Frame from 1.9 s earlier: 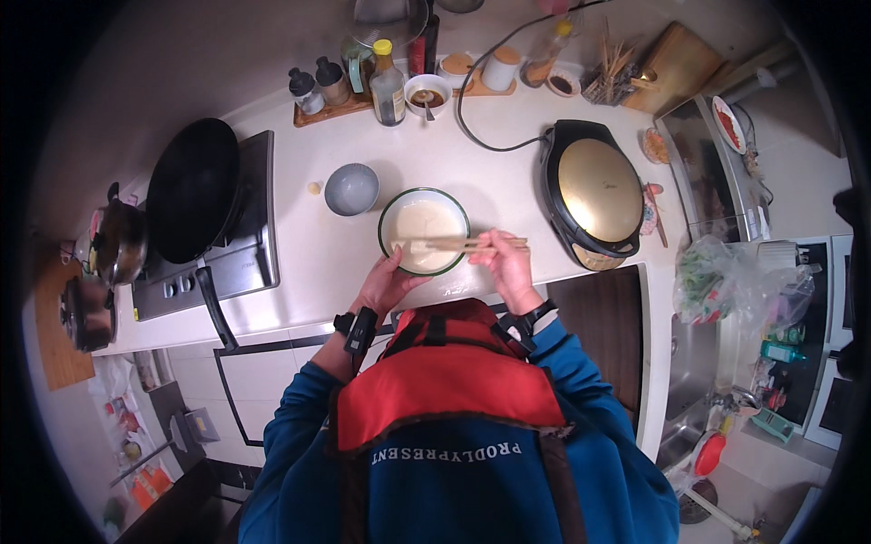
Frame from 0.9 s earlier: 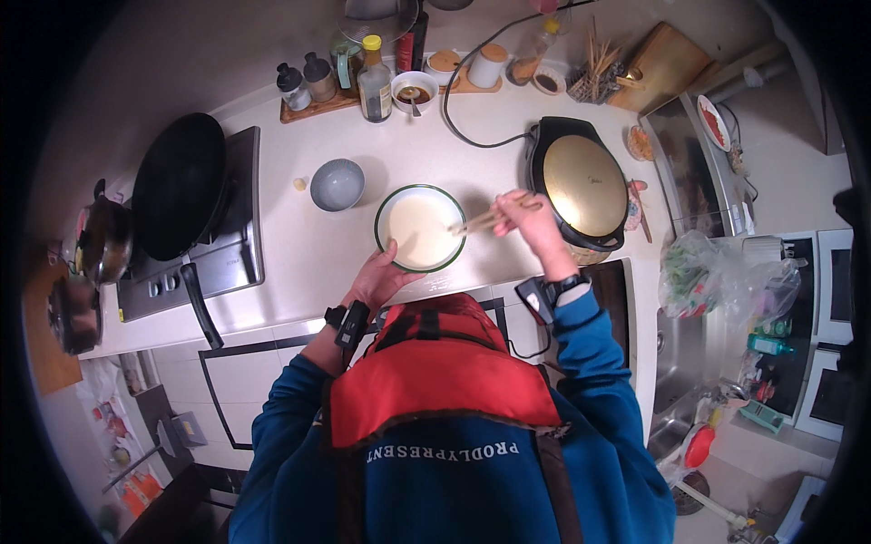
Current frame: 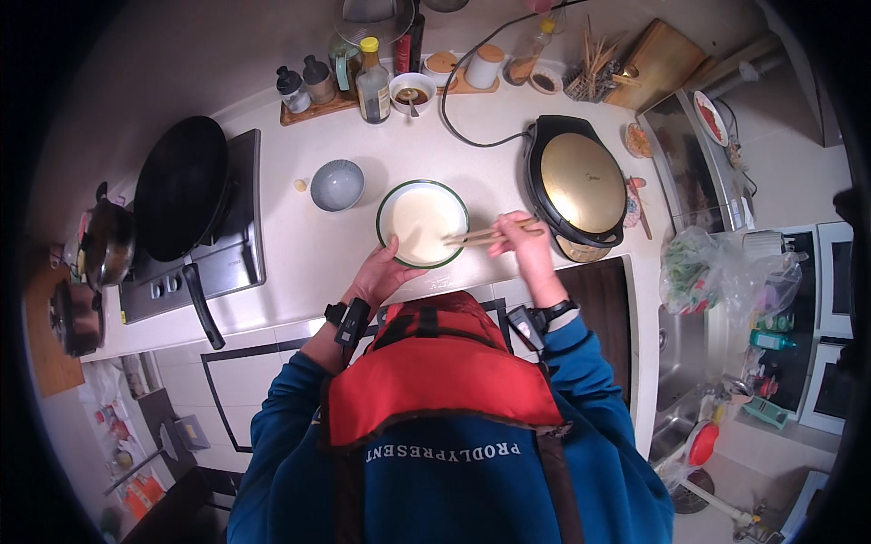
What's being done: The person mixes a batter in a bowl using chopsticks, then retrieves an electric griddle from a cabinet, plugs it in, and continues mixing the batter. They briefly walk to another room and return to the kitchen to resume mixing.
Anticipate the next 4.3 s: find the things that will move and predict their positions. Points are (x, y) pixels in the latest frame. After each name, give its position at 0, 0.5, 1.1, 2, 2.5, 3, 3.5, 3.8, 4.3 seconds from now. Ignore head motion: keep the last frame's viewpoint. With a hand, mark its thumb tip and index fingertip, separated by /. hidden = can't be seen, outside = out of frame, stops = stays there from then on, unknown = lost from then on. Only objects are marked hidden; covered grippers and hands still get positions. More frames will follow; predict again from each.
pair of wooden chopsticks: (490, 234) (471, 237) (485, 214) (465, 240) (481, 214) (459, 240) (467, 211) (468, 213) (479, 217)
right hand: (498, 215)/(491, 224) (496, 216)/(486, 222) (501, 210)/(492, 212) (498, 220)/(488, 224) (503, 212)/(493, 213) (459, 227)/(457, 230) (467, 215)/(465, 219) (465, 222)/(462, 227) (467, 214)/(465, 220)

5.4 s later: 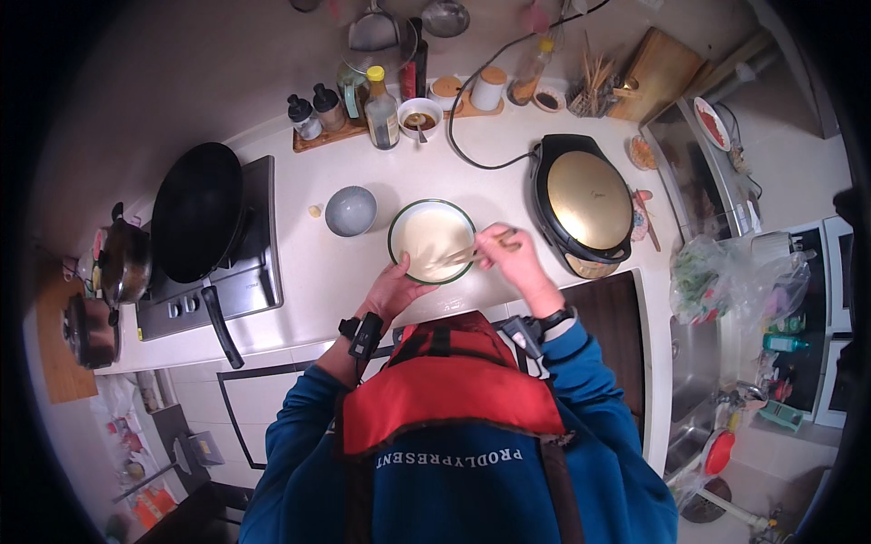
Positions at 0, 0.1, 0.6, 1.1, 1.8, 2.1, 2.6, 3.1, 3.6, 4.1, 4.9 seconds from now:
pair of wooden chopsticks: (476, 250) (488, 227) (483, 244) (504, 240) (496, 238) (501, 234) (506, 218) (499, 222) (492, 233) (502, 235) (497, 248)
green-rimmed white bowl of batter: (433, 242) (437, 244) (436, 241) (444, 241) (452, 230) (451, 227) stops
left hand: (407, 252)/(429, 250) (408, 252)/(429, 250) (409, 252)/(430, 252) (414, 253)/(431, 253) (422, 246)/(438, 246) (420, 241)/(437, 241) (413, 244)/(431, 240) (361, 288)/(388, 283) (378, 275)/(383, 285) (369, 288)/(348, 297) (358, 293)/(341, 302)
right hand: (475, 232)/(473, 238) (479, 228)/(476, 233) (491, 232)/(485, 237) (518, 234)/(508, 237) (507, 227)/(498, 233) (512, 221)/(502, 227) (509, 215)/(500, 219) (505, 214)/(496, 219) (510, 219)/(500, 222) (517, 230)/(510, 232) (517, 236)/(507, 241)

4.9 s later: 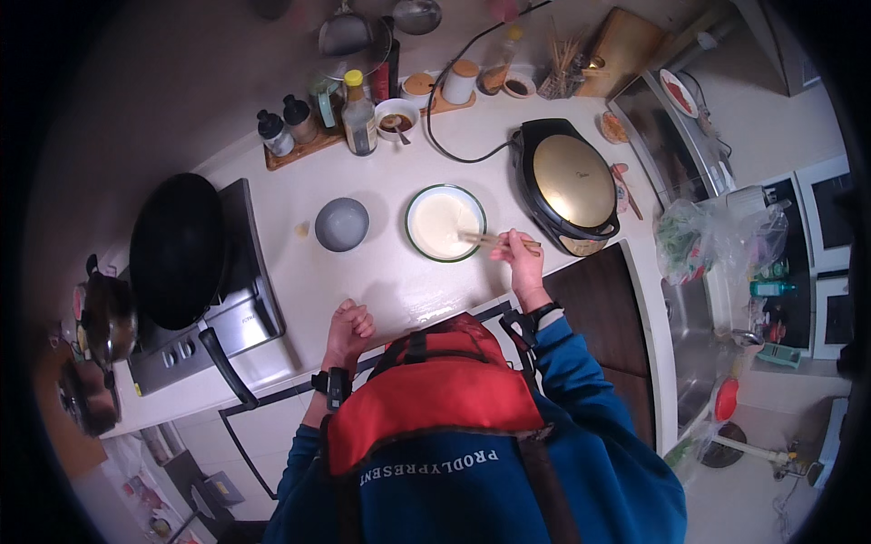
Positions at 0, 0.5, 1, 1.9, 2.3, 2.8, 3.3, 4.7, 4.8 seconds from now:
pair of wooden chopsticks: (498, 241) (490, 236) (479, 240) (485, 238) (485, 238) (485, 238) (485, 238) hidden hidden
black wok with long handle: (178, 250) (178, 250) (178, 250) (178, 250) (176, 251) (193, 172) (680, 345) (698, 321) (699, 322)
left hand: (362, 307)/(346, 319) (351, 305)/(342, 324) (358, 310)/(358, 311) (188, 386)/(193, 378) (216, 323)/(226, 329) (257, 340)/(253, 341) (608, 448)/(600, 451) (677, 351)/(675, 350) (677, 351)/(675, 350)
right hand: (514, 226)/(504, 232) (515, 229)/(506, 232) (505, 241)/(495, 242) (297, 349)/(293, 344) (242, 384)/(244, 368) (264, 397)/(263, 373) (540, 463)/(557, 450) (706, 342)/(709, 334) (706, 343)/(710, 335)

